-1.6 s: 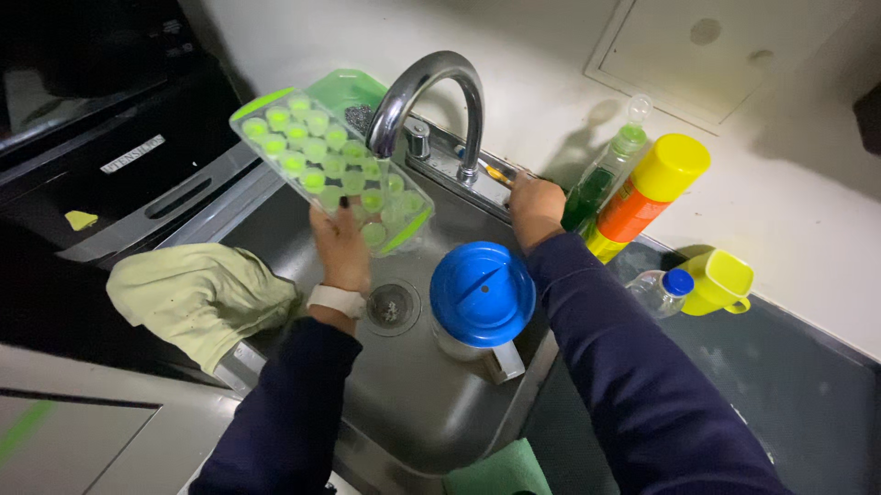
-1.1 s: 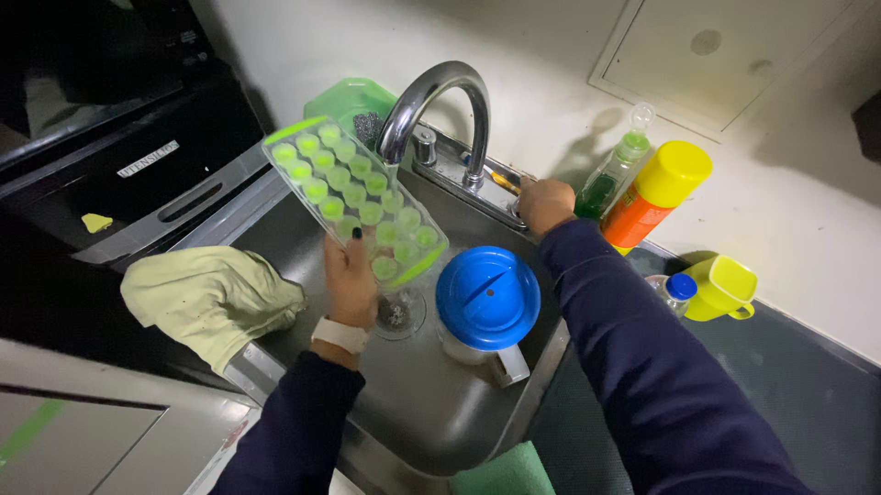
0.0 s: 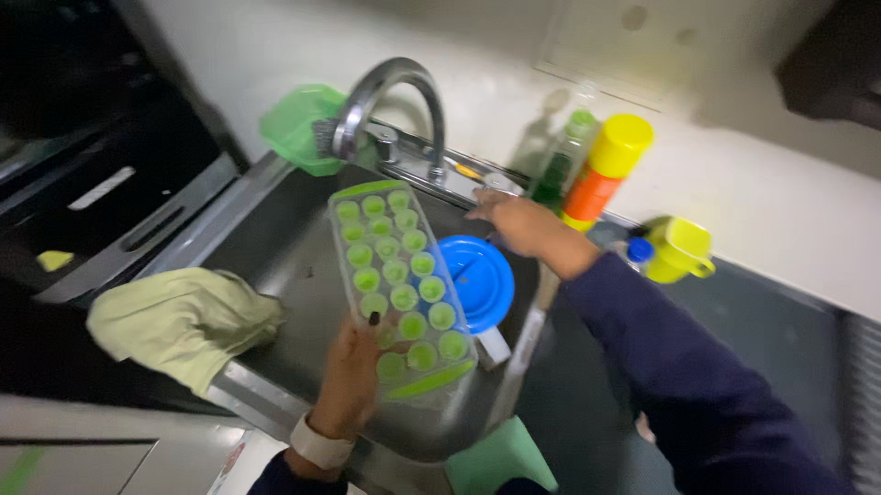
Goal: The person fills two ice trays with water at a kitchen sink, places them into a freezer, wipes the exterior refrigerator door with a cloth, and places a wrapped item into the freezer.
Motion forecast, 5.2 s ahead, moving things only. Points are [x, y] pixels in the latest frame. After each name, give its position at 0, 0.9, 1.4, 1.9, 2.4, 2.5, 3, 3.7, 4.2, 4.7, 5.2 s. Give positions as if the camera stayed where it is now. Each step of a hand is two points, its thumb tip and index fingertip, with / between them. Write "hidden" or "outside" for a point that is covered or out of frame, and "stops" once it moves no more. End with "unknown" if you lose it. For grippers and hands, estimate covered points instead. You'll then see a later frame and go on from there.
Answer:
clear and green ice cube tray: [401, 286] [458, 339] [517, 373] [538, 344] [493, 315] [468, 307] [399, 302] [373, 296] [370, 303] [381, 310] [397, 320]
pink item wrapped in a knotted plastic bag: [644, 428] [697, 438] [705, 448] stops
left hand: [380, 321]/[384, 295] [431, 378]/[411, 358] [491, 403]/[465, 359] [541, 387]/[502, 336] [464, 331]/[466, 340] [441, 318]/[443, 328] [349, 297]/[350, 280] [334, 294]/[327, 268] [325, 304]/[317, 284] [333, 310]/[329, 297] [352, 322]/[335, 302]
right hand: [496, 234]/[468, 215] [709, 457]/[732, 416] [602, 454]/[576, 401] [601, 419]/[586, 377] [570, 374]/[558, 335] [552, 368]/[539, 328] [497, 348]/[481, 317] [481, 357]/[469, 325] [473, 367]/[469, 324] [491, 362]/[492, 343] [496, 369]/[491, 367]

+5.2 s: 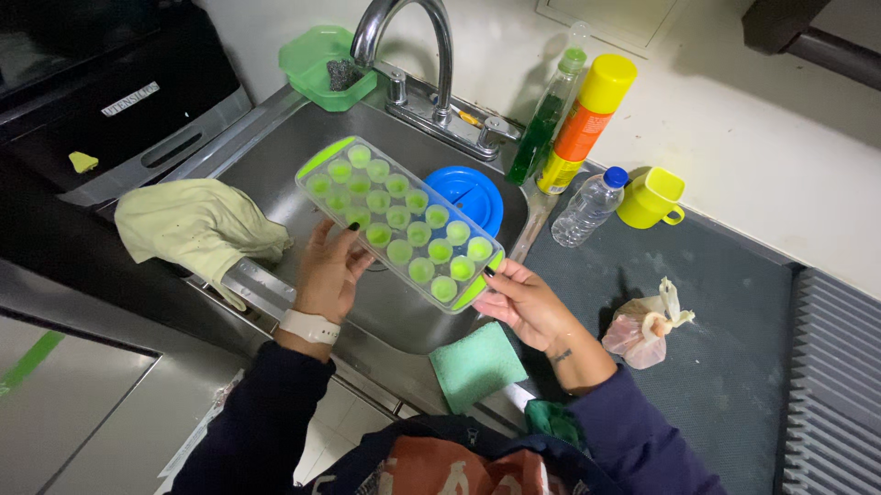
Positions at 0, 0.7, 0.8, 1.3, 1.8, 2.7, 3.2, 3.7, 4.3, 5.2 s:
clear and green ice cube tray: [399, 224] [437, 241] [448, 244] [477, 274] [464, 327] outside outside hidden hidden hidden
left hand: [360, 222]/[344, 209] [369, 236]/[344, 215] [351, 221]/[352, 218] [348, 242]/[360, 248] [319, 330]/[340, 333] outside unknown
right hand: [483, 271]/[479, 273] [542, 276]/[530, 274] [555, 280]/[542, 279] [607, 294]/[584, 285] [598, 288]/[574, 288] [272, 444]/[263, 454] outside unknown

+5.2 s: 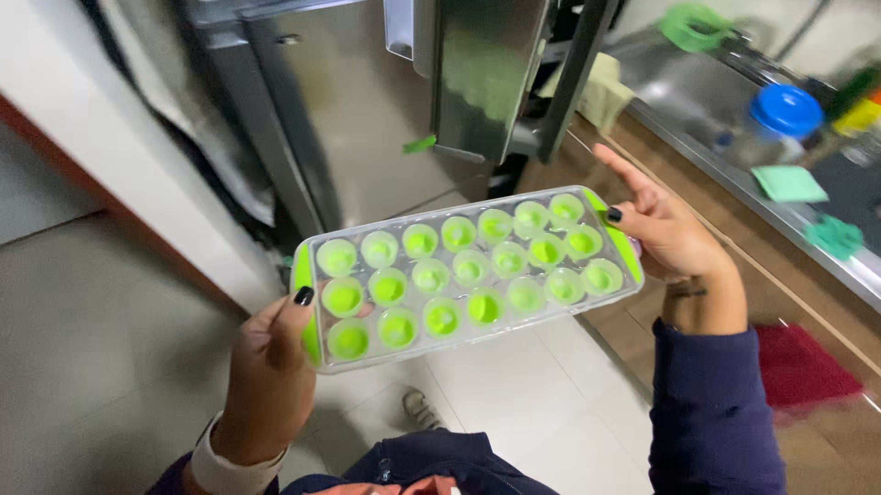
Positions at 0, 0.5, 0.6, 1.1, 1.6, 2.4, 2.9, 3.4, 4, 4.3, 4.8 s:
clear and green ice cube tray: [469, 272] [512, 283] [492, 268] [367, 162] [324, 5] outside outside outside outside outside outside
stainless steel freezer door: [502, 76] outside stops
left hand: [310, 297]/[351, 292] [349, 266]/[375, 263] [329, 256]/[353, 265] [232, 172]/[259, 186] [211, 9]/[230, 29] outside outside outside outside outside [437, 110]/[460, 89]
right hand: [608, 214]/[595, 151] [671, 261]/[657, 224] [650, 249]/[635, 219] [493, 141]/[484, 134] outside outside outside outside outside outside [525, 120]/[518, 119]

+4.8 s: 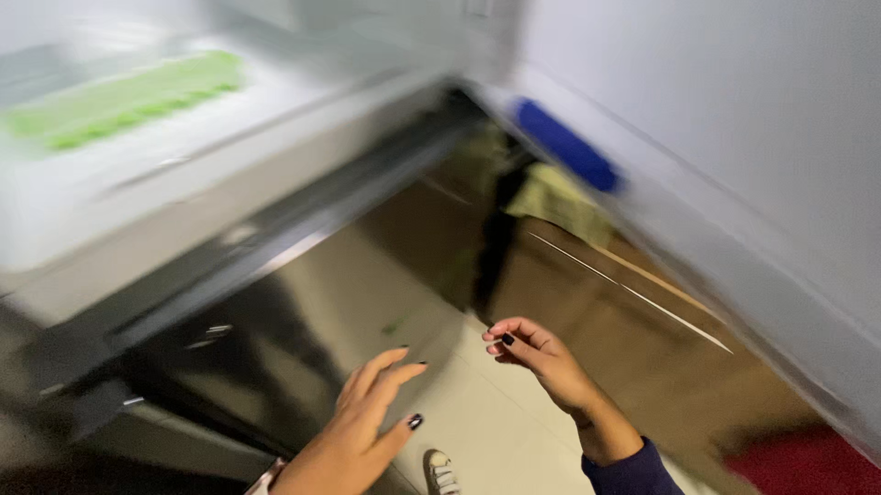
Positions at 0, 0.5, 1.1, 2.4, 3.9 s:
pink item wrapped in a knotted plastic bag: hidden [795, 175] [795, 175] [838, 350] [158, 215]
left hand: [406, 421]/[420, 367] [523, 428]/[533, 401] [692, 346]/[686, 333] [715, 390]/[648, 382] [213, 302]/[86, 281]
right hand: [508, 338]/[493, 333] [687, 411]/[672, 401] [806, 308]/[804, 288] [757, 363]/[724, 360] [212, 280]/[190, 215]

